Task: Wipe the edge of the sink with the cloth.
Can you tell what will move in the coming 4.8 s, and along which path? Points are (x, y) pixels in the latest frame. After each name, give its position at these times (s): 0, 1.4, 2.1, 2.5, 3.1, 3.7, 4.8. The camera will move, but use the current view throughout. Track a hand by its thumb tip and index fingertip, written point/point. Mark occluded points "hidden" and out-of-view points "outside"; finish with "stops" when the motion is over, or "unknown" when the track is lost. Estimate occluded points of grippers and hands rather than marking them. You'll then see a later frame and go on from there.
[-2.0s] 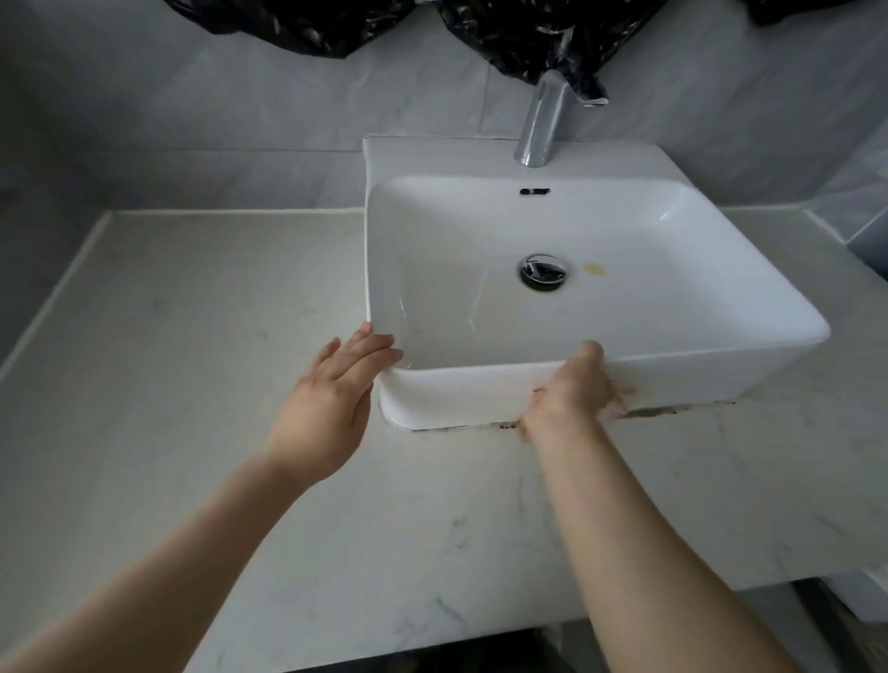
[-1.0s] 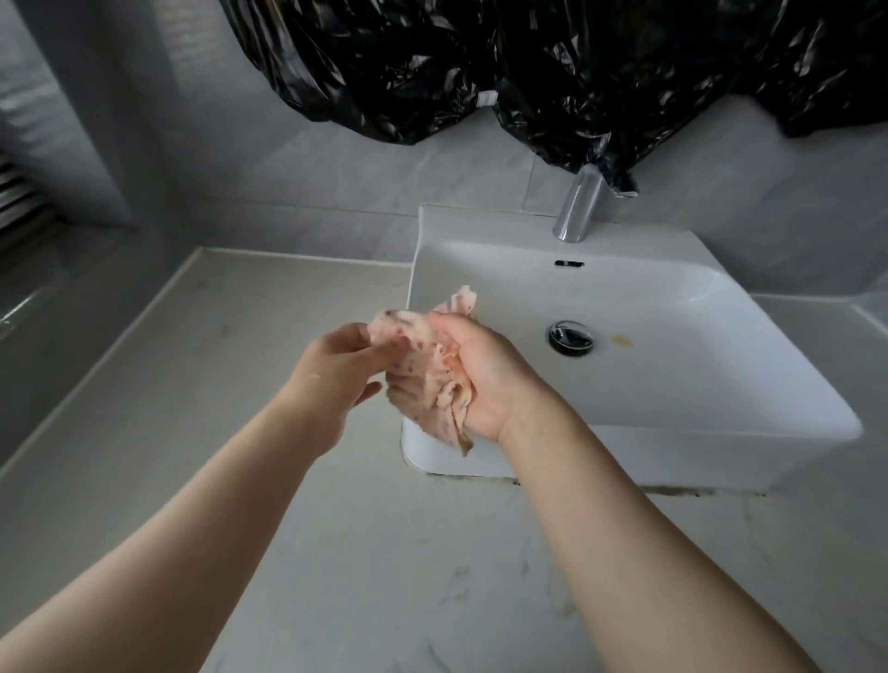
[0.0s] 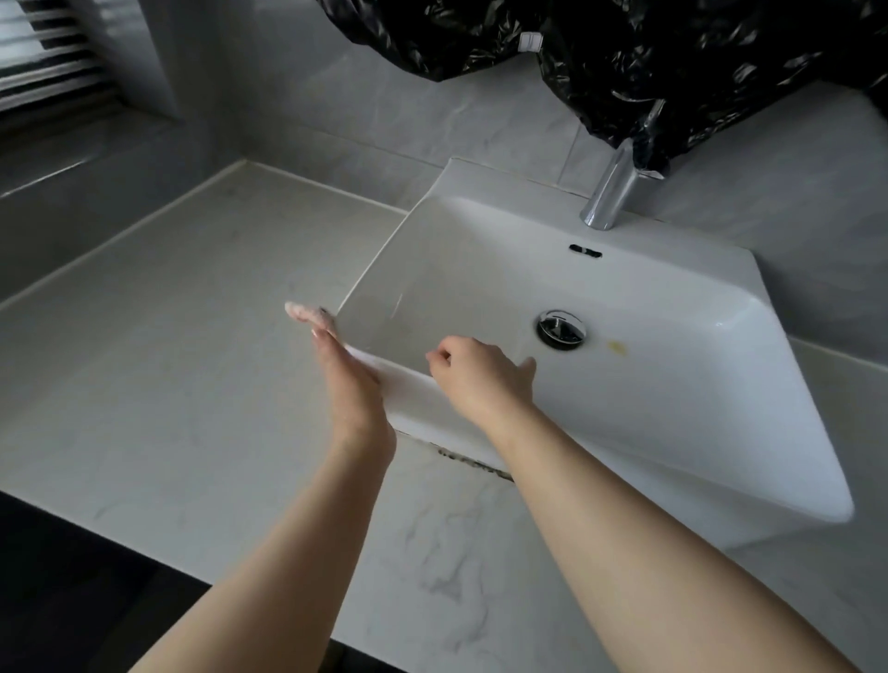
pink patterned cloth: (311, 318) (350, 317) (393, 268) (388, 270) (402, 246) (398, 257) (398, 264)
left hand: (321, 321)/(327, 294) (345, 298)/(369, 319) (380, 246)/(402, 250) (381, 234)/(404, 231) (395, 222)/(423, 275) (391, 238)/(421, 267) (395, 216)/(437, 260)
right hand: (444, 348)/(439, 366) (441, 355)/(430, 363) (405, 317)/(414, 302) (408, 273)/(413, 262) (397, 257)/(388, 251) (411, 264)/(406, 264) (421, 277)/(433, 260)

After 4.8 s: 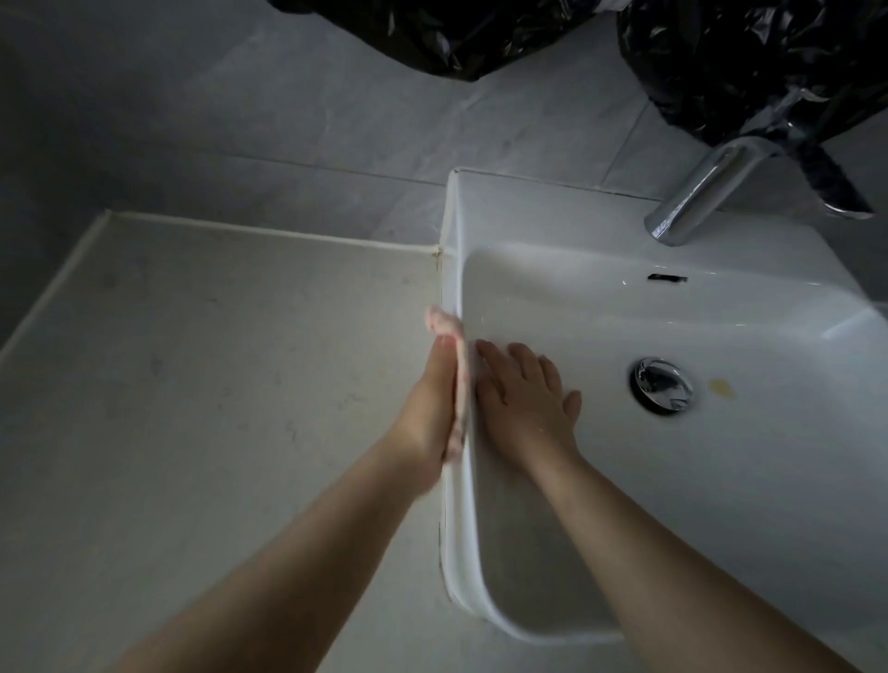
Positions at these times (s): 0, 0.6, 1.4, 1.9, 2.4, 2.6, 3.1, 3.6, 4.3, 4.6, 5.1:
pink patterned cloth: (457, 372) (445, 327) (442, 256) (450, 201) (479, 196) (492, 240) (523, 222) (644, 209) (632, 230) (647, 229) (535, 291)
left hand: (455, 321)/(489, 337) (443, 309)/(440, 305) (449, 228)/(491, 267) (453, 187)/(478, 212) (494, 198)/(477, 201) (488, 250)/(478, 212) (464, 184)/(474, 161) (467, 216)/(461, 228) (461, 218)/(468, 233) (467, 219)/(469, 228) (469, 273)/(464, 234)
right hand: (485, 374)/(482, 335) (486, 375)/(483, 336) (486, 373)/(482, 332) (482, 371)/(480, 329) (481, 369)/(481, 328) (484, 369)/(484, 335) (557, 249)/(540, 224) (586, 208)/(583, 182) (542, 214)/(533, 195) (585, 236)/(577, 211) (557, 261)/(544, 256)

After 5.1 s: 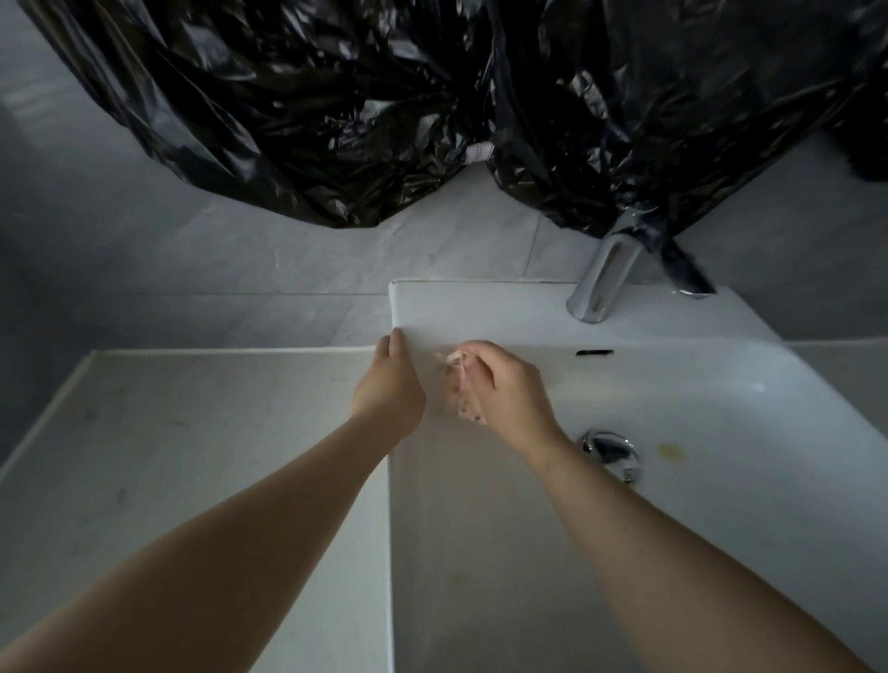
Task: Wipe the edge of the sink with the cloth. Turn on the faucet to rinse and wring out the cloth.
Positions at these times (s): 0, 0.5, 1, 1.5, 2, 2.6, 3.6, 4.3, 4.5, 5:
pink patterned cloth: (462, 384) (455, 515) (624, 501) (688, 430) (666, 493) (663, 407) (637, 446) (636, 424) (626, 401) (654, 402)
chrome faucet lever: (635, 208) (635, 208) (635, 208) (635, 208) (635, 208) (653, 171) stops
left hand: (404, 374)/(400, 339) (418, 486)/(439, 476) (541, 483)/(552, 467) (543, 484)/(547, 466) (557, 430)/(568, 418) (655, 184)/(664, 177) (624, 377)/(636, 388) (641, 373)/(631, 373) (598, 396)/(588, 410) (672, 360)/(674, 380)
right hand: (475, 356)/(466, 352) (473, 540)/(432, 512) (650, 500)/(623, 483) (685, 465)/(642, 428) (675, 455)/(665, 447) (677, 385)/(660, 360) (626, 385)/(618, 382) (623, 382)/(621, 408) (667, 349)/(659, 360) (649, 385)/(661, 383)

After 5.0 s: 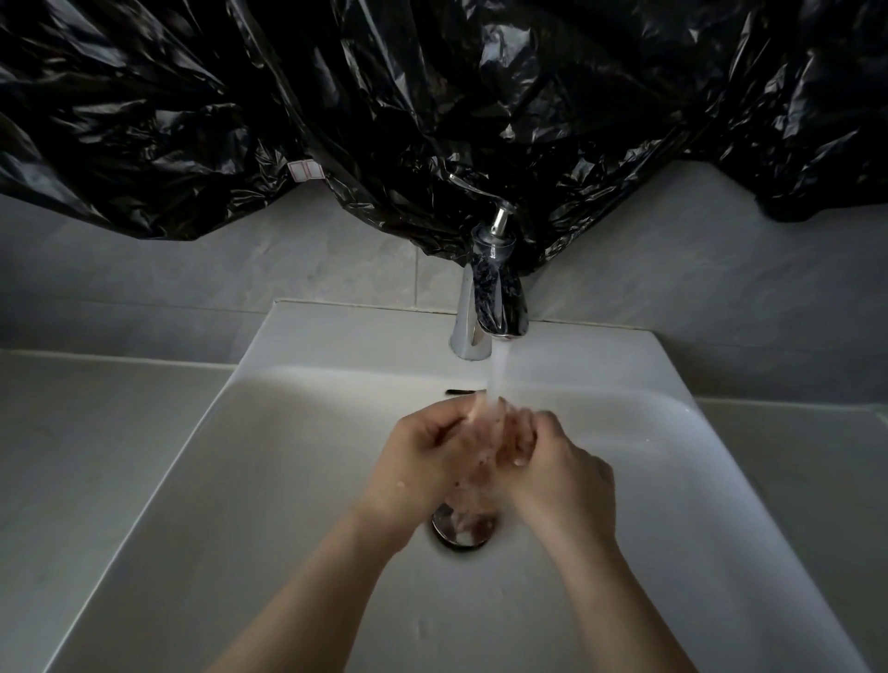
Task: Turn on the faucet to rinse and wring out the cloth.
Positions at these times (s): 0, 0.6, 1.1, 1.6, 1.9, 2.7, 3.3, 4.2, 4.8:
pink patterned cloth: (488, 455) (469, 473) (468, 471) (489, 465) (472, 445) (441, 541) (493, 462) (474, 488) (471, 455)
left hand: (494, 407)/(502, 431) (474, 469)/(470, 435) (467, 441)/(459, 429) (433, 440)/(412, 462) (457, 444)/(470, 401) (481, 409)/(479, 448) (492, 414)/(514, 435) (459, 443)/(433, 430) (461, 422)/(467, 426)
right hand: (498, 434)/(519, 433) (521, 424)/(519, 441) (475, 463)/(468, 433) (569, 394)/(561, 401) (475, 493)/(477, 483) (431, 430)/(431, 459) (526, 411)/(523, 440) (493, 405)/(518, 429) (479, 411)/(464, 427)

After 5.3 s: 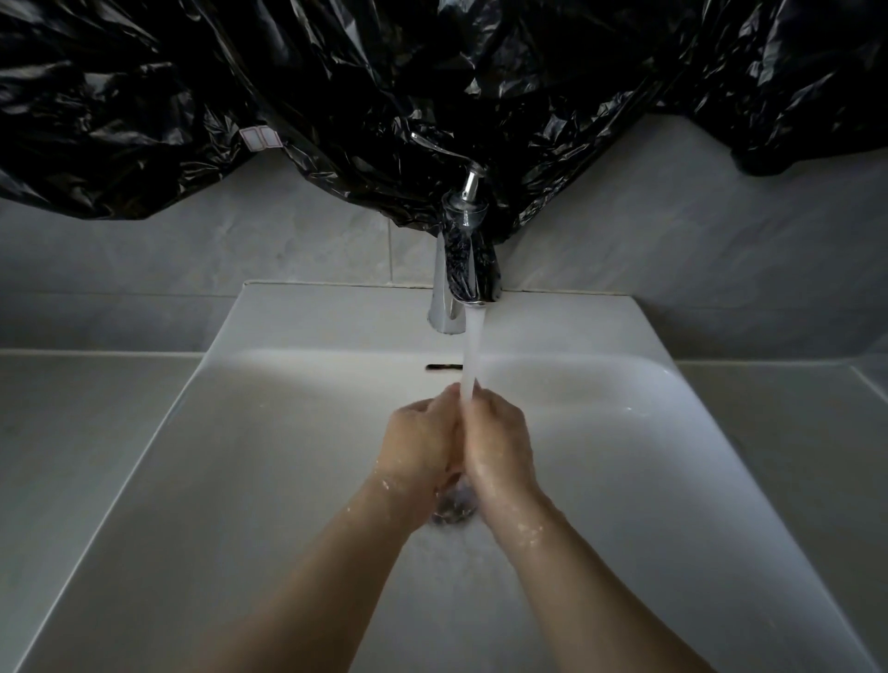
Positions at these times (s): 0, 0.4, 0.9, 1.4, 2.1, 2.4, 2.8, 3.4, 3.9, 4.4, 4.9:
pink patterned cloth: (455, 472) (471, 436) (453, 435) (457, 420) (452, 422) (442, 408) (452, 407) (473, 427) (461, 426) (471, 440) (453, 442)
chrome faucet lever: (445, 151) (445, 151) (445, 151) (445, 151) (445, 151) (445, 151) (445, 151) (449, 153) (428, 194) (433, 188) (433, 188)
left hand: (463, 389)/(478, 429) (442, 386)/(438, 427) (441, 425)/(457, 406) (448, 405)/(452, 393) (429, 407)/(414, 415) (424, 421)/(416, 411) (434, 393)/(444, 390) (402, 229)/(413, 114) (398, 302)/(405, 185) (493, 444)/(501, 433) (462, 505)/(466, 469)
right hand: (472, 374)/(443, 410) (491, 389)/(484, 409) (476, 413)/(479, 401) (467, 385)/(483, 378) (457, 399)/(461, 398) (445, 394)/(445, 380) (468, 399)/(467, 392) (489, 392)/(464, 382) (471, 376)/(463, 360) (491, 376)/(505, 379) (489, 472)/(434, 377)

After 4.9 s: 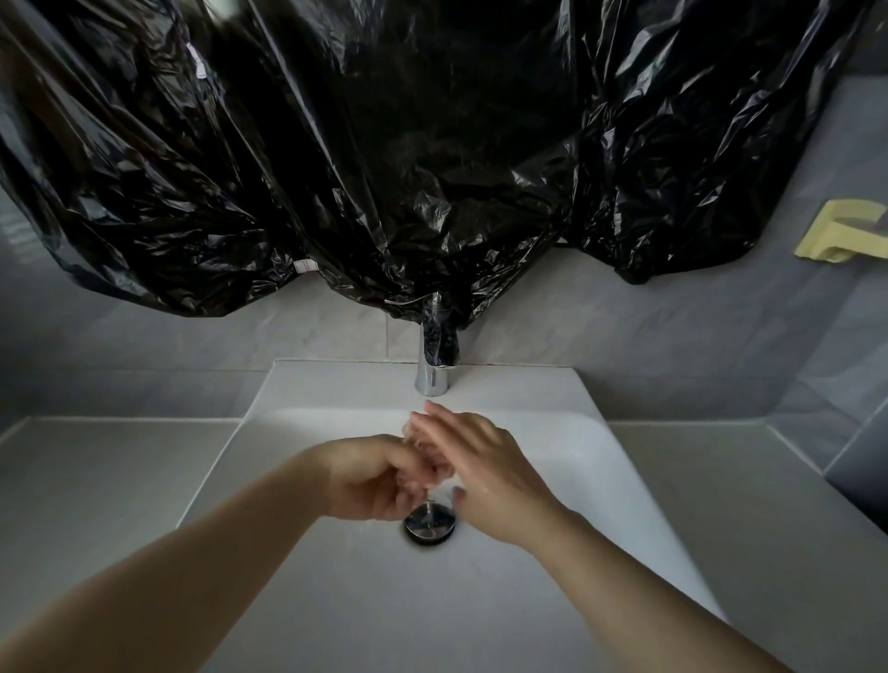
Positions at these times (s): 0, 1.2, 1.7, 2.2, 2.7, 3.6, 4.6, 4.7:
pink patterned cloth: (427, 458) (422, 458) hidden hidden hidden (432, 456) (443, 426) (431, 448)
left hand: (432, 498)/(434, 470) (441, 493)/(434, 479) (458, 497)/(438, 467) (439, 441)/(444, 436) (428, 458)/(428, 460) (422, 432)/(426, 438) (401, 380)/(395, 382) (431, 405)/(412, 372)
right hand: (454, 486)/(415, 415) (457, 464)/(422, 412) (479, 466)/(467, 456) (476, 451)/(463, 438) (473, 470)/(458, 468) (433, 432)/(437, 424) (494, 374)/(487, 389) (477, 378)/(474, 402)

